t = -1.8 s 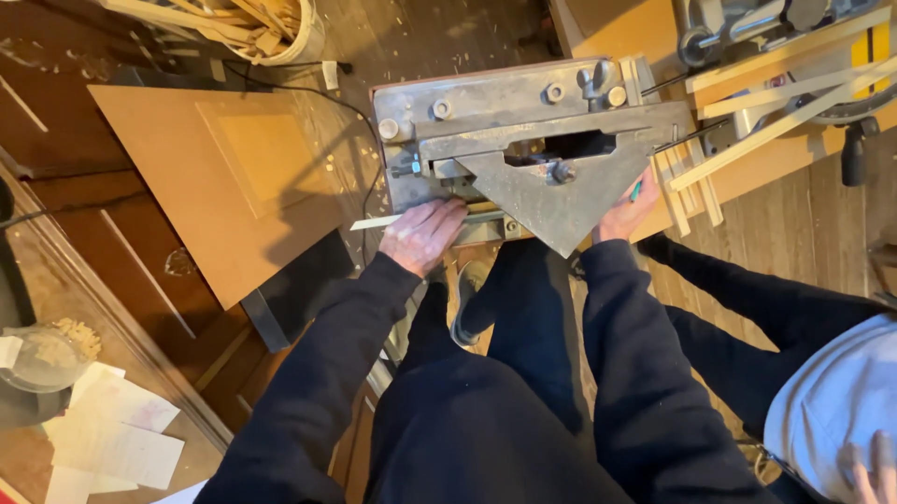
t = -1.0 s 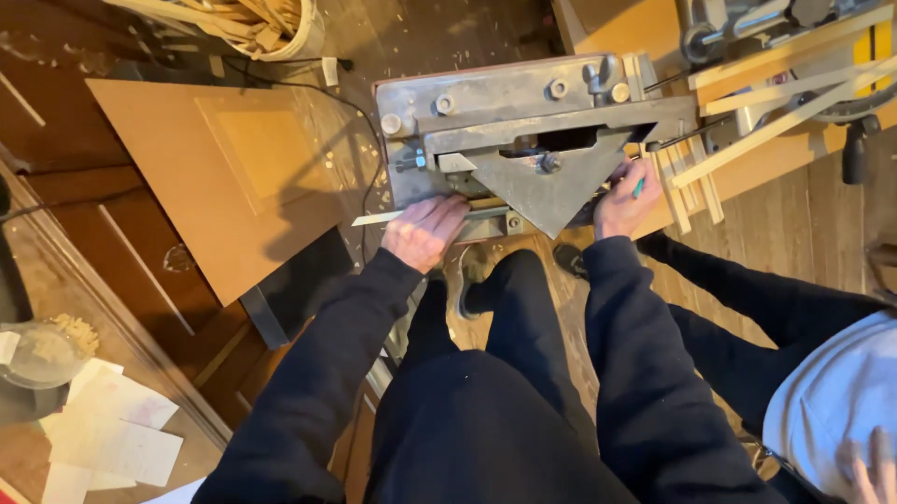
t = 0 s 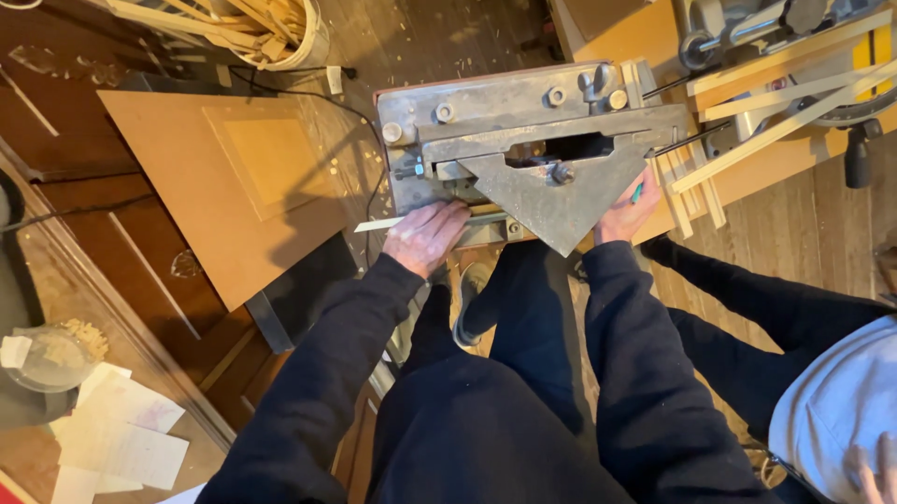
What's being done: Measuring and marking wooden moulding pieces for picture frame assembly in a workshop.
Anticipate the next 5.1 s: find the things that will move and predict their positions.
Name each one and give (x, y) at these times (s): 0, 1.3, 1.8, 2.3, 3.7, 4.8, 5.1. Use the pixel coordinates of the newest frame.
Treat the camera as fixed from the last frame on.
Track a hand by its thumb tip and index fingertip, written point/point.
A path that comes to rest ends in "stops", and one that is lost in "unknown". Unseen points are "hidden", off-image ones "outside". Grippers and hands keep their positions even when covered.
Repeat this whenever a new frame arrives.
short mitred wooden moulding piece: (428, 218) (399, 226) (357, 288) (371, 335) outside outside (490, 469)
mitred wooden moulding piece: (635, 94) (635, 94) (635, 94) (635, 94) (635, 94) (635, 94) (611, 142)
teal pencil: (638, 193) hidden hidden hidden outside (708, 495) (654, 210)
left hand: (458, 228)/(465, 211) (447, 233)/(441, 206) (390, 296)/(395, 279) (402, 343)/(411, 329) outside (529, 494)/(545, 493) (497, 465)/(497, 441)
right hand: (622, 168)/(624, 164) (626, 178)/(617, 177) (639, 175)/(631, 170) (642, 180)/(635, 168) outside (612, 484)/(634, 476) (632, 195)/(651, 182)

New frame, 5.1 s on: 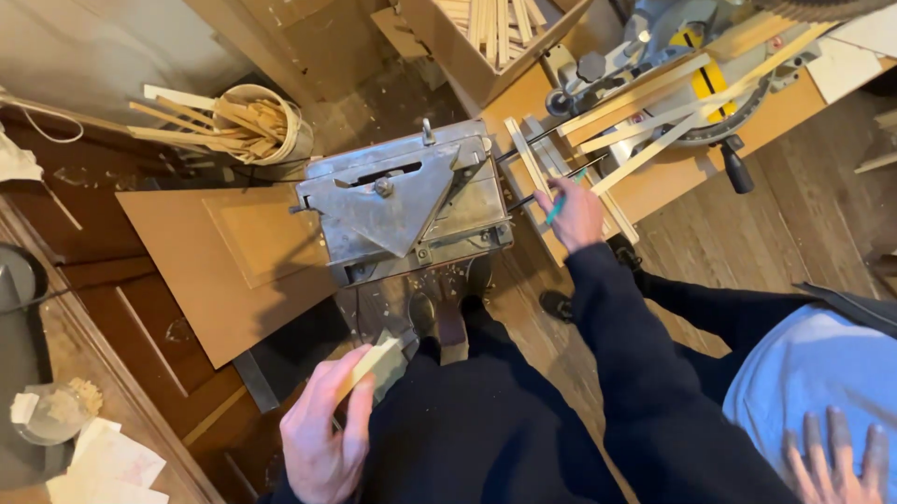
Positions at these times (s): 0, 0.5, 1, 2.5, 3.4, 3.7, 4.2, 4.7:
short mitred wooden moulding piece: (359, 375) (348, 368) (435, 356) (391, 182) (261, 215) (200, 300) (343, 254) (356, 229)
mitred wooden moulding piece: (533, 165) (551, 156) (488, 326) (467, 136) (371, 151) (469, 239) (583, 155) hidden
teal pencil: (558, 206) (565, 196) (516, 380) (474, 216) (439, 288) (522, 308) (563, 192) hidden
left hand: (370, 377)/(361, 349) (338, 357)/(358, 318) (413, 306)/(446, 279) (385, 217)/(384, 152) (252, 246)/(287, 188) (204, 305)/(222, 250) (376, 256)/(380, 236) (397, 229)/(394, 206)
right hand: (534, 195)/(551, 184) (540, 183)/(559, 176) (476, 369)/(442, 359) (404, 227)/(416, 183) (358, 276)/(366, 252) (433, 302)/(440, 272) (552, 176)/(553, 174) (567, 162)/(556, 155)

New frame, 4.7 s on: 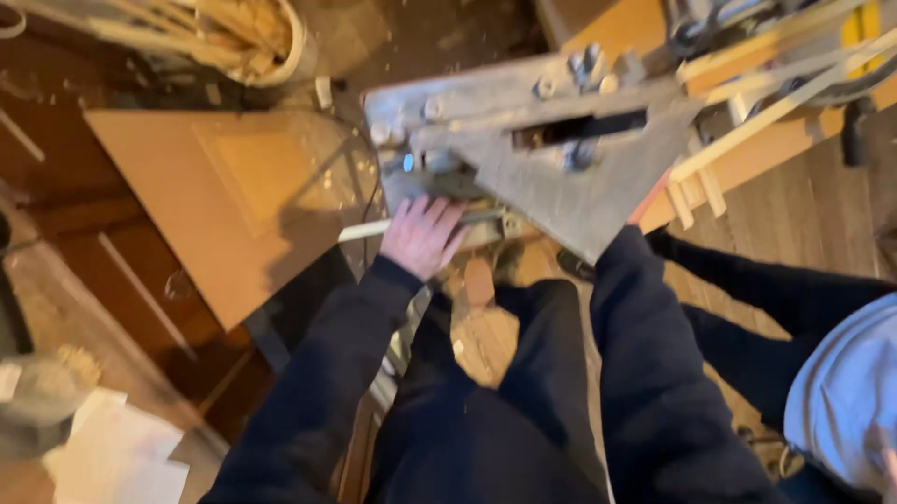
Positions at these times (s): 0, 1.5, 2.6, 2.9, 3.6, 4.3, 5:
short mitred wooden moulding piece: (413, 223) (424, 224) (421, 223) (420, 223) (417, 213) (398, 245) (420, 439)
teal pencil: hidden (635, 180) (637, 173) (636, 173) (640, 166) (621, 188) (722, 408)
left hand: (465, 226)/(463, 197) (460, 231)/(467, 210) (457, 230)/(467, 211) (451, 233)/(465, 211) (448, 242)/(466, 218) (440, 254)/(442, 228) (437, 465)/(413, 430)
right hand: (662, 147)/(648, 136) (631, 145)/(631, 157) (608, 154)/(627, 143) (606, 154)/(624, 143) (635, 145)/(628, 163) (609, 165)/(616, 159) (762, 364)/(749, 314)

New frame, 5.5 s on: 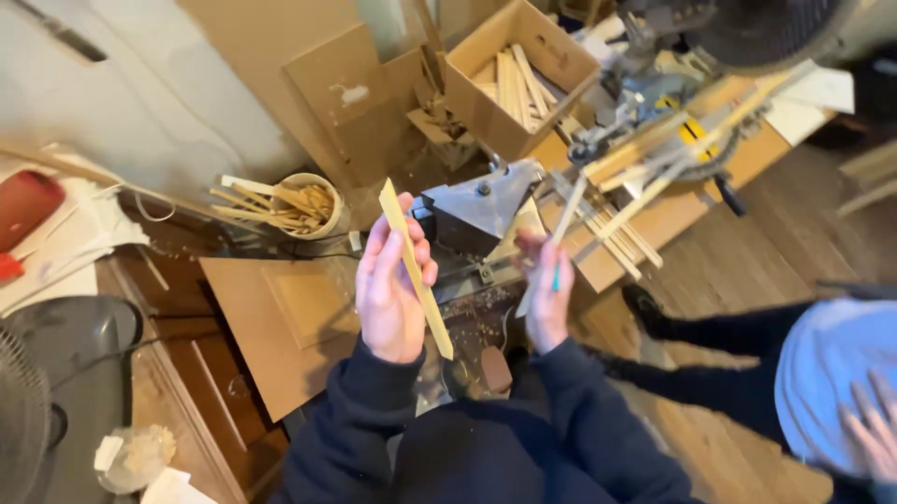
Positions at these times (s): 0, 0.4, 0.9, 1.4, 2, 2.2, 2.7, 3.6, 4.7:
short mitred wooden moulding piece: (416, 269) (446, 242) (509, 167) (521, 166) (511, 175) (505, 179) (507, 187) (507, 209) (513, 132)
mitred wooden moulding piece: (552, 244) (541, 251) (551, 178) (537, 167) (513, 173) (511, 178) (516, 186) (520, 225) (510, 141)
teal pencil: (556, 276) (549, 280) (573, 217) (553, 222) (549, 215) (563, 227) (576, 238) (573, 244) (570, 192)
left hand: (395, 235)/(402, 200) (429, 212)/(436, 176) (510, 181)/(512, 138) (514, 181)/(509, 143) (511, 192)/(508, 157) (500, 196)/(505, 152) (499, 199)/(507, 155) (490, 180)/(491, 150) (513, 133)/(497, 93)
right hand: (548, 252)/(530, 246) (550, 248)/(531, 242) (534, 196)/(531, 161) (508, 208)/(504, 180) (504, 218)/(502, 185) (508, 225)/(514, 187) (518, 240)/(524, 197) (515, 254)/(502, 224) (517, 216)/(534, 199)

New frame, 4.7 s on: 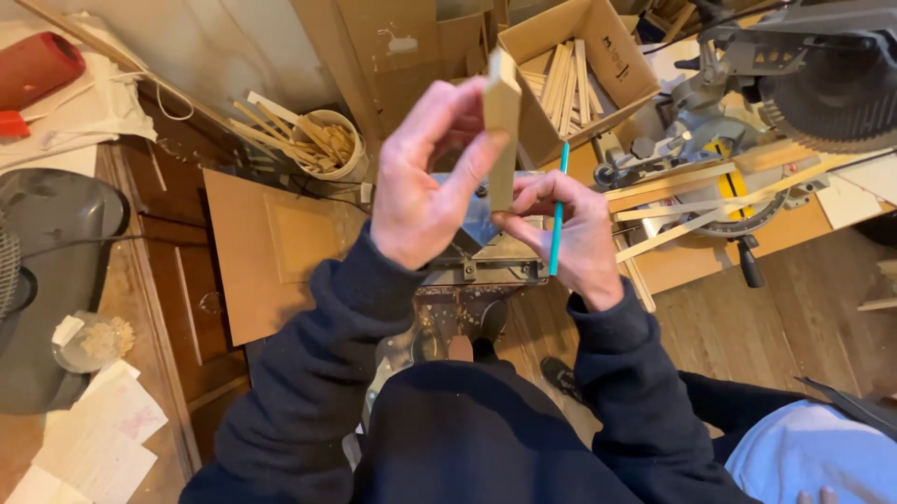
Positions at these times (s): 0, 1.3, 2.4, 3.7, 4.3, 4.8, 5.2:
short mitred wooden moulding piece: (500, 133) (497, 153) (460, 284) (409, 232) stops
mitred wooden moulding piece: (510, 140) (499, 155) (522, 313) (610, 170) (601, 185) (599, 189) (599, 193)
teal pencil: (559, 210) (539, 217) (598, 351) hidden (578, 228) stops
left hand: (500, 134)/(494, 85) (522, 164)/(507, 105) (463, 303)/(470, 261) (445, 240)/(445, 223) stops
right hand: (499, 221)/(520, 208) (492, 217)/(506, 200) (536, 341)/(548, 320) (568, 218)/(582, 208) (572, 210)/(587, 217) (570, 214)/(583, 220) (569, 217)/(582, 222)

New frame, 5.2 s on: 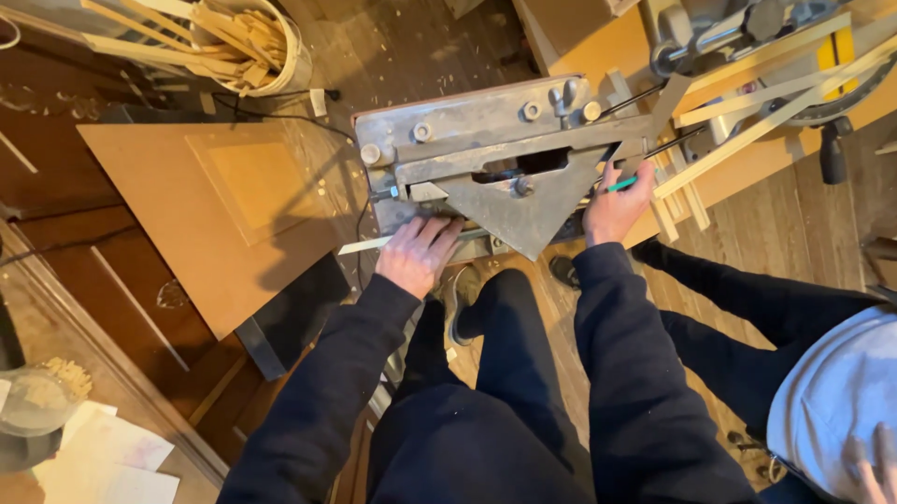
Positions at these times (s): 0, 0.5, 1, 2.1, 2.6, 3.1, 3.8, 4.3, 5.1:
short mitred wooden moulding piece: (412, 238) (408, 238) (408, 240) (410, 247) (421, 327) outside outside outside outside
mitred wooden moulding piece: (655, 126) (654, 122) (652, 124) (645, 137) (670, 132) (698, 453) outside (809, 477) outside
teal pencil: (621, 185) (627, 180) (625, 182) (619, 190) (637, 203) (627, 463) (700, 476) (703, 478) (813, 455)
left hand: (453, 244)/(458, 220) (454, 243)/(457, 221) (451, 244)/(455, 222) (455, 254)/(454, 231) (429, 328)/(426, 309) outside/(543, 498) outside outside outside/(618, 398)
right hand: (612, 164)/(629, 168) (599, 162)/(619, 166) (597, 163)/(618, 166) (616, 166)/(626, 166) (646, 175)/(646, 182) (553, 458)/(562, 422) (609, 455)/(622, 442) (620, 454)/(619, 437) (817, 407)/(754, 308)

